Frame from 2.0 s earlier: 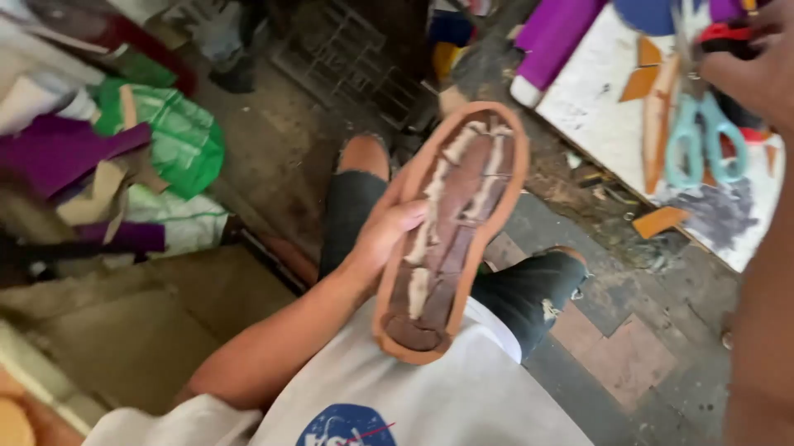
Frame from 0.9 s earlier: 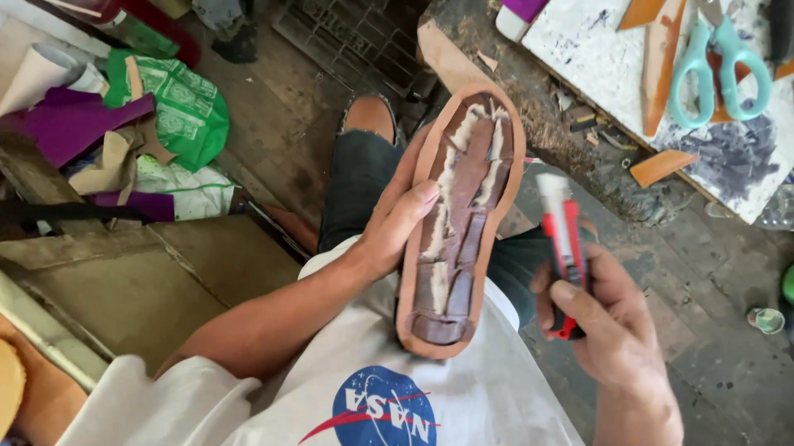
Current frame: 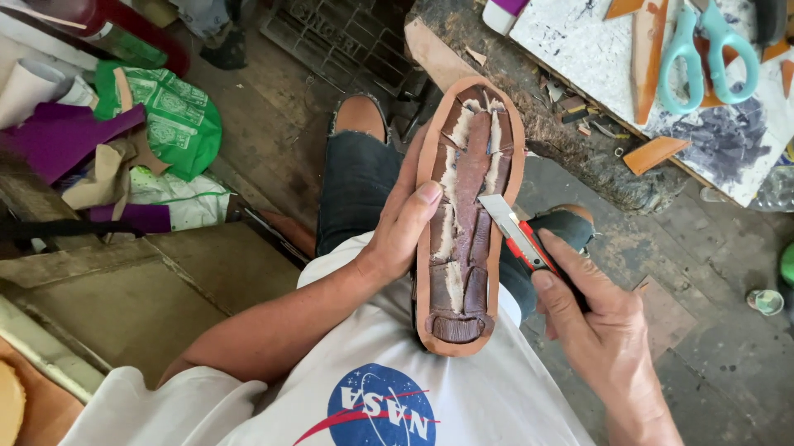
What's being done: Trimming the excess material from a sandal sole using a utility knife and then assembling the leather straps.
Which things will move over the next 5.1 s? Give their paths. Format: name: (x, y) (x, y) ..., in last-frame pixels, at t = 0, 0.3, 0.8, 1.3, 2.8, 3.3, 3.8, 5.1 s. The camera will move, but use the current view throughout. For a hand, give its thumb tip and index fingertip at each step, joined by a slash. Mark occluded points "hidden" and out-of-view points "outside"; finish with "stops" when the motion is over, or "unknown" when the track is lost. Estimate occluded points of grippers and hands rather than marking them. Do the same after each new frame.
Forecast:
red and black utility knife: (531, 251) (525, 259) (521, 280) (525, 316) (529, 244) (526, 295) (523, 254) (525, 284)
right hand: (543, 282)/(547, 236) (531, 297)/(542, 247) (528, 318)/(535, 265) (536, 353)/(535, 299) (545, 279)/(545, 232) (542, 334)/(540, 277) (542, 293)/(539, 242) (544, 311)/(524, 266)

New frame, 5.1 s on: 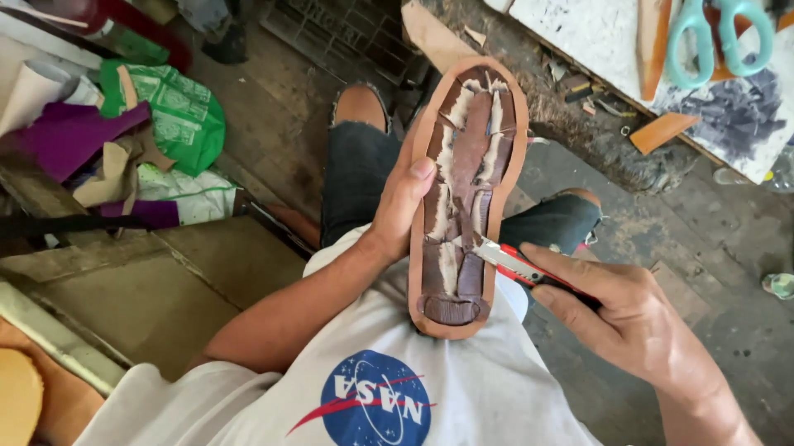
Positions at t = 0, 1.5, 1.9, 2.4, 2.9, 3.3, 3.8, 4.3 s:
brown leather sandal: (465, 197) (457, 182) stops
red and black utility knife: (527, 270) (531, 257) (531, 277) (550, 320) (524, 261) (541, 319) (526, 273) (552, 271)
left hand: (433, 162)/(441, 106) (423, 150)/(421, 86) (423, 147)/(427, 84) (420, 148)/(425, 88) (421, 150)/(427, 84) (418, 147)/(428, 88) (417, 147)/(425, 90) (420, 152)/(421, 89)
right hand: (547, 296)/(526, 252) (547, 292)/(543, 238) (546, 316)/(542, 259) (568, 363)/(555, 305) (543, 297)/(533, 246) (555, 349)/(536, 295) (544, 308)/(531, 255) (578, 305)/(559, 251)

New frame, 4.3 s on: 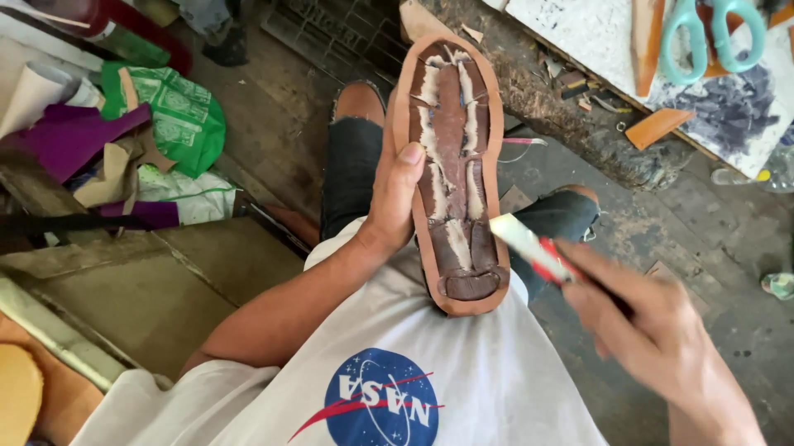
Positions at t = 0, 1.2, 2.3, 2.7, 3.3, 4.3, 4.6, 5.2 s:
red and black utility knife: (550, 261) (514, 297) (528, 273) (530, 275) (529, 289) (545, 267) (457, 264) (552, 233)
left hand: (416, 142)/(417, 82) (414, 149)/(421, 66) (419, 139)/(417, 77) (417, 140)/(425, 76) (412, 140)/(420, 76) (416, 138)/(416, 72) (423, 141)/(416, 72) (415, 140)/(407, 71)
right hand: (576, 294)/(557, 242) (546, 328)/(522, 281) (542, 301)/(527, 254) (545, 303)/(531, 258) (546, 322)/(531, 269) (525, 300)/(545, 274) (483, 282)/(483, 266) (492, 285)/(512, 274)

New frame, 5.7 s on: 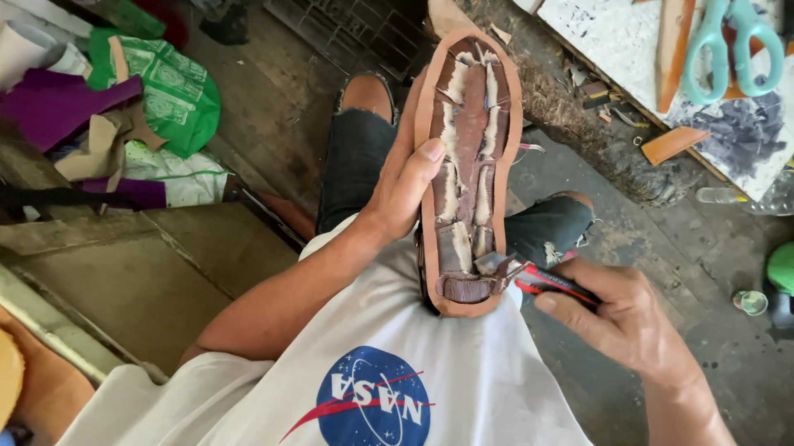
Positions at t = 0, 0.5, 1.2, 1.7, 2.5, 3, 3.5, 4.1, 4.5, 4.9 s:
brown leather sandal: (466, 173) (466, 174) (462, 174) (469, 174) (470, 188) (472, 191) (474, 188) (469, 186) (476, 188) (482, 189)
red and black utility knife: (541, 281) (539, 280) (569, 285) (561, 220) (592, 269) (522, 327) (514, 322) (514, 316) (521, 321) (530, 333)
left hand: (436, 139)/(431, 71) (431, 140)/(434, 70) (429, 138)/(435, 78) (440, 141)/(436, 73) (450, 152)/(461, 72) (444, 152)/(448, 92) (448, 150)/(454, 85) (445, 146)/(464, 103) (446, 147)/(458, 79) (458, 148)/(478, 87)
right hand: (544, 300)/(553, 303) (543, 306)/(545, 284) (579, 310)/(558, 284) (521, 228)/(555, 228) (607, 297)/(574, 272) (534, 353)/(545, 313) (522, 345)/(544, 315) (516, 336)/(550, 315) (522, 342)/(560, 328) (533, 356)/(573, 352)

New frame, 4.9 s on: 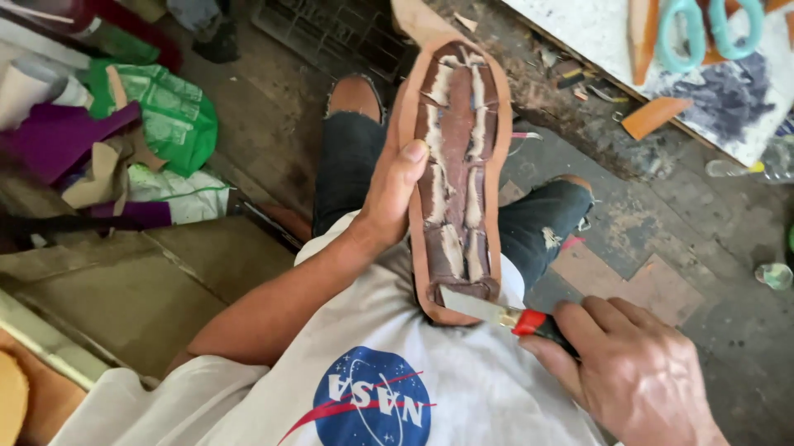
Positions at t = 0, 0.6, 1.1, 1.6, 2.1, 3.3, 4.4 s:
red and black utility knife: (524, 321) (527, 313) (523, 308) (525, 306) (537, 329) (524, 316) (510, 297)
left hand: (424, 138)/(442, 76) (429, 146)/(442, 57) (427, 141)/(441, 68) (413, 136)/(442, 106) (434, 146)/(448, 67) (419, 137)/(416, 70) (427, 139)/(418, 64)
right hand: (527, 344)/(569, 337) (529, 336)/(572, 329) (523, 327)/(573, 321) (524, 328)/(577, 321) (543, 351)/(577, 355) (533, 340)/(569, 320) (510, 318)/(545, 292)

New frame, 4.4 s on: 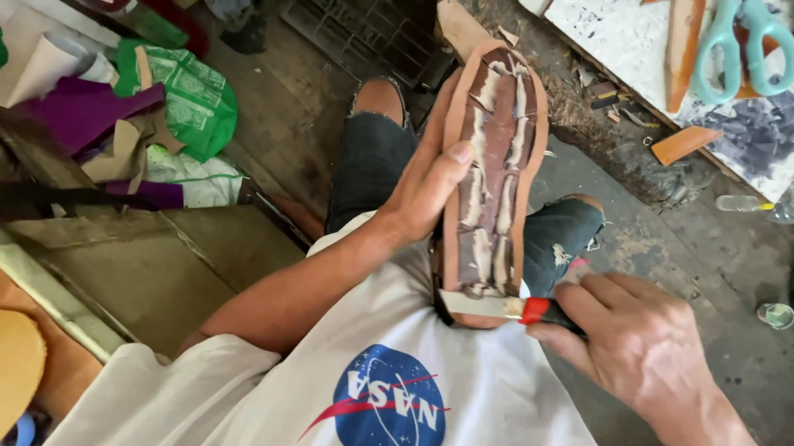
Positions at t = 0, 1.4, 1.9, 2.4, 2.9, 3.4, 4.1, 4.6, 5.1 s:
brown leather sandal: (490, 183) (496, 183) (501, 182) (508, 178) (509, 185) (503, 188) (434, 107) outside outside
red and black utility knife: (528, 310) (562, 299) (640, 299) (505, 300) (581, 262) (699, 198) (754, 85) outside outside
left hand: (466, 147)/(459, 74) (470, 143)/(460, 71) (494, 144)/(471, 61) (497, 149)/(478, 64) (493, 144)/(481, 64) (491, 154)/(486, 59) (407, 74)/outside outside outside
right hand: (529, 330)/(564, 309) (568, 318)/(581, 287) (573, 321)/(593, 289) (513, 293)/(525, 282) (548, 285)/(553, 269) (685, 233)/(694, 220) (724, 132)/(737, 126) (501, 206)/outside (651, 56)/(567, 70)

